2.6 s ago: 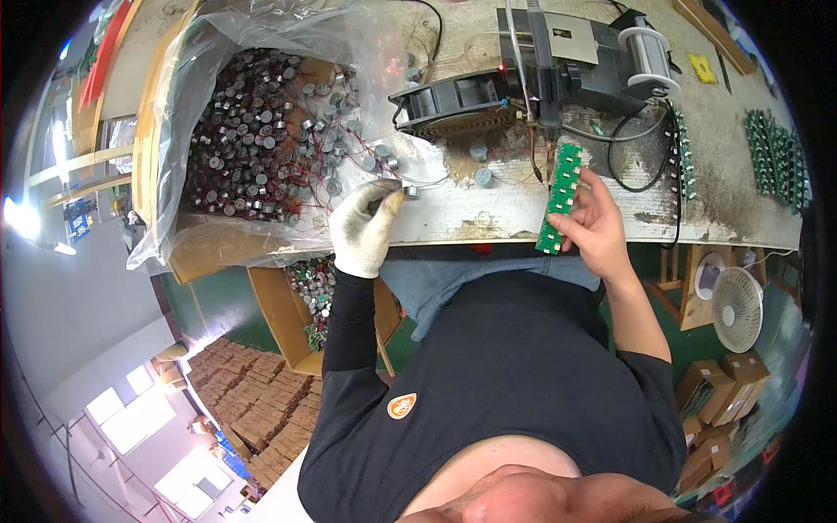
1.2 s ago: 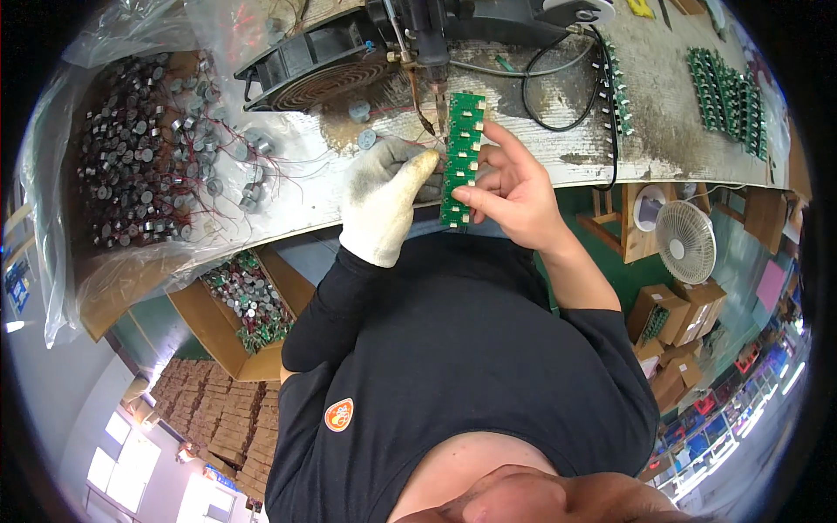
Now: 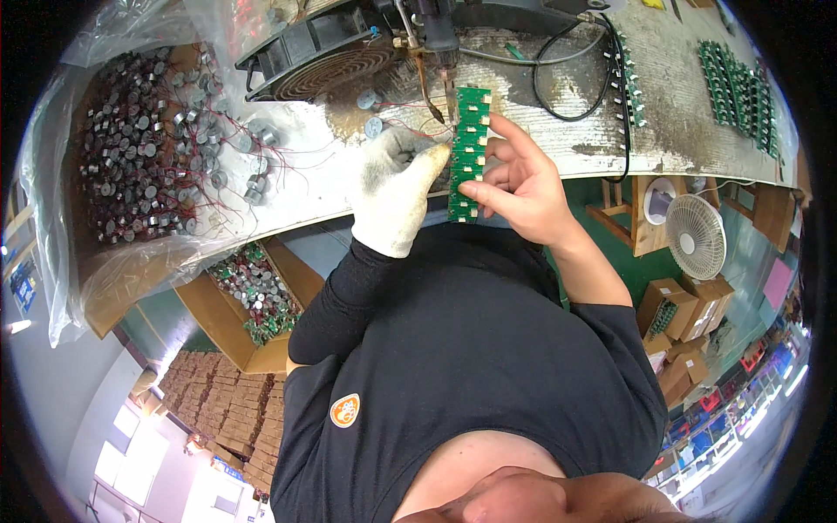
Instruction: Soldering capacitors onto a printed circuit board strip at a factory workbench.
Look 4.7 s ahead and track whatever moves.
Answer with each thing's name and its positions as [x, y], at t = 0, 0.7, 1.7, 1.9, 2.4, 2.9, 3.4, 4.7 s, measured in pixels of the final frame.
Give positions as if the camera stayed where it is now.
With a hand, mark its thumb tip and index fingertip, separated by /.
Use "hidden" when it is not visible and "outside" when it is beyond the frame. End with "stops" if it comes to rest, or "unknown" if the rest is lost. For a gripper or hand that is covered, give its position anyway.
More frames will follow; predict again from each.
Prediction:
green circuit board strip: [468, 154] [468, 153] [482, 137] [475, 135] stops
left hand: [436, 151]/[434, 149] [440, 150]/[437, 152] [376, 207]/[357, 187] [274, 199]/[260, 189] [300, 178]/[297, 147] [308, 154]/[306, 149] [245, 180]/[245, 167] [416, 147]/[420, 150]
right hand: [470, 190]/[482, 113] [471, 191]/[482, 110] [478, 163]/[492, 99] [474, 159]/[489, 95] [476, 156]/[490, 95] [475, 159]/[488, 96] stops

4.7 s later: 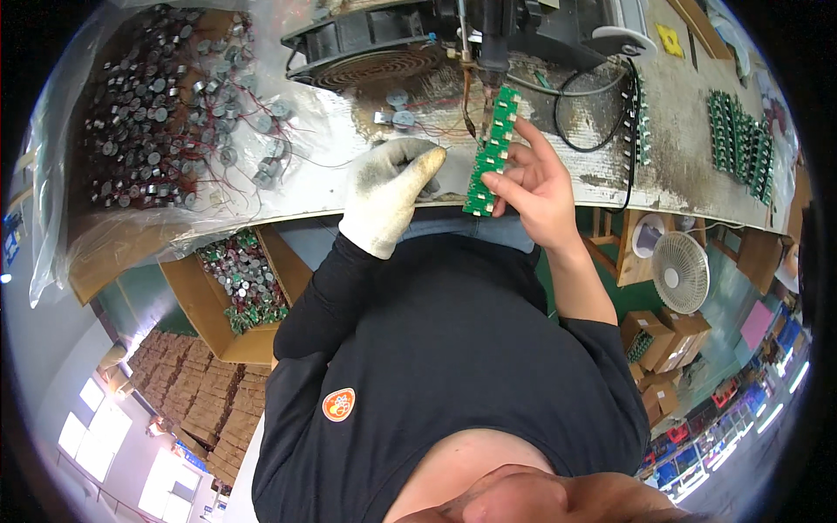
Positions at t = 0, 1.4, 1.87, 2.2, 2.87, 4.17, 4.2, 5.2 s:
green circuit board strip: [493, 152] [496, 146] [494, 148] [493, 151] [492, 153] [504, 129] stops
left hand: [439, 156]/[439, 158] [466, 164]/[462, 164] [464, 162]/[462, 166] [459, 154]/[459, 159] [460, 157]/[459, 161] [263, 113]/[262, 107] [263, 114]/[262, 107] [337, 146]/[343, 139]
right hand: [490, 180]/[508, 118] [494, 182]/[516, 114] [492, 184]/[516, 116] [490, 187]/[514, 118] [488, 189]/[512, 120] [496, 167]/[526, 106] [496, 167]/[526, 106] [493, 179]/[522, 113]

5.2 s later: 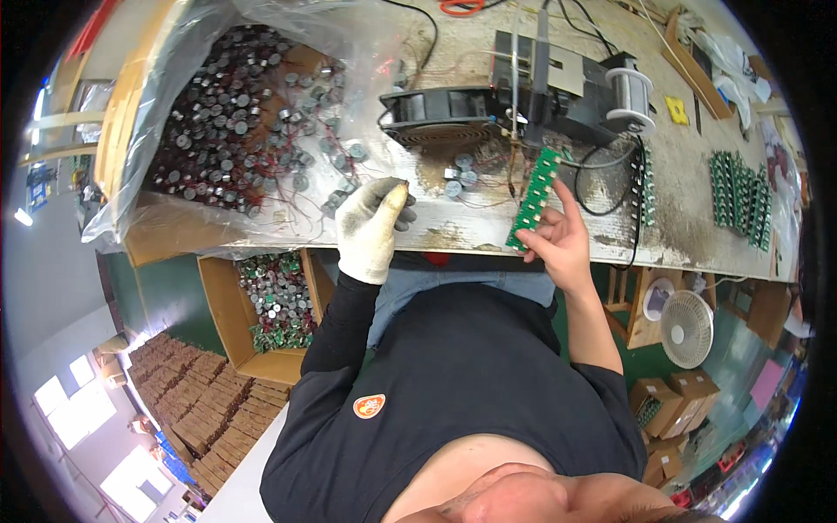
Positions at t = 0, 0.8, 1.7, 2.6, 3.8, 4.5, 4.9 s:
silver capacitor with wires: [403, 222] [452, 207] [454, 204] hidden hidden hidden hidden
left hand: [402, 191]/[405, 187] [493, 232]/[492, 230] [498, 228]/[497, 228] [497, 217]/[491, 216] [500, 214]/[493, 212] [498, 213]/[493, 213] [490, 216]/[479, 207]

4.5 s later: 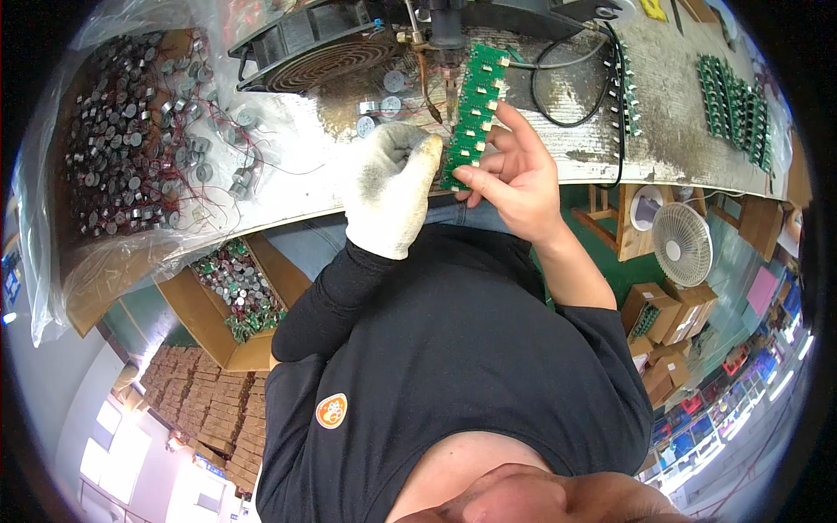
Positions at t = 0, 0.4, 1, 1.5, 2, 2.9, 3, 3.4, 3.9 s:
green circuit board strip: [475, 116] [472, 115] [475, 105] [475, 103] [477, 106] [473, 106] [473, 105] [471, 103] [474, 95]
silver capacitor with wires: hidden hidden [240, 157] [256, 176] [259, 173] hidden hidden hidden hidden
left hand: [432, 143]/[426, 143] [423, 149]/[408, 139] [244, 170]/[234, 155] [270, 181]/[253, 173] [187, 171]/[194, 165] [398, 149]/[393, 145] [409, 149]/[403, 148] [429, 151]/[426, 153] [431, 147]/[424, 149]
right hand: [466, 175]/[491, 98] [461, 171]/[487, 97] [468, 153]/[490, 93] [467, 150]/[488, 91] [469, 152]/[489, 92] [469, 164]/[485, 92] [470, 163]/[487, 93] stops

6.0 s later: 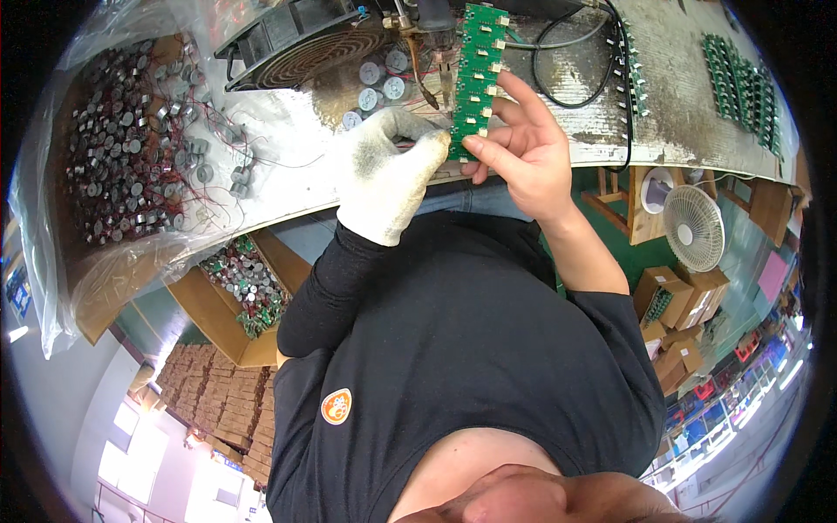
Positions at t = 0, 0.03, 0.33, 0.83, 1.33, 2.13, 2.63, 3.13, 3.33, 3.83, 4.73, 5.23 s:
green circuit board strip: [476, 82] [476, 82] [473, 78] [487, 69] [480, 68] [479, 68] [481, 68] [475, 67] [478, 65] [478, 60] stops
silver capacitor with wires: [394, 88] [394, 88] [394, 88] [394, 88] [394, 88] [394, 88] [394, 88] [391, 82] [395, 80] [397, 75] [403, 67] [405, 68]
silver capacitor with wires: hidden hidden hidden hidden [272, 180] [320, 133] [339, 138] hidden hidden hidden hidden [363, 101]
left hand: [437, 137]/[430, 139] [435, 137]/[430, 139] [388, 149]/[378, 133] [251, 164]/[233, 159] [239, 179]/[238, 166] [365, 143]/[366, 139] [407, 151]/[404, 147] [426, 142]/[431, 143] [427, 139]/[434, 142] stops
right hand: [474, 144]/[491, 71] [474, 144]/[491, 71] [470, 138]/[488, 69] [481, 120]/[500, 63] [476, 123]/[497, 64] [476, 126]/[496, 64] [478, 130]/[496, 65] [477, 129]/[484, 72] [479, 126]/[486, 68] [480, 121]/[488, 62] stops

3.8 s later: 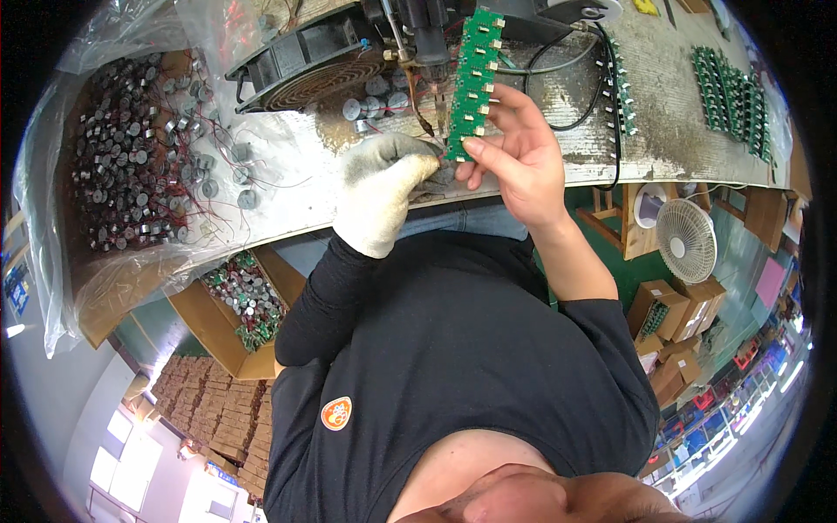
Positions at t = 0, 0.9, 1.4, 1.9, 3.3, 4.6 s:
green circuit board strip: [473, 86] [475, 82] [477, 84] [477, 81] [472, 85] [481, 117]
left hand: [425, 163]/[427, 162] [425, 156]/[432, 161] [425, 157]/[433, 160] [427, 153]/[436, 157] [426, 160]/[433, 162] [423, 207]/[410, 190]
right hand: [474, 145]/[482, 88] [474, 143]/[484, 87] [475, 143]/[485, 88] [477, 139]/[487, 85] [472, 147]/[481, 89] [483, 173]/[481, 115]

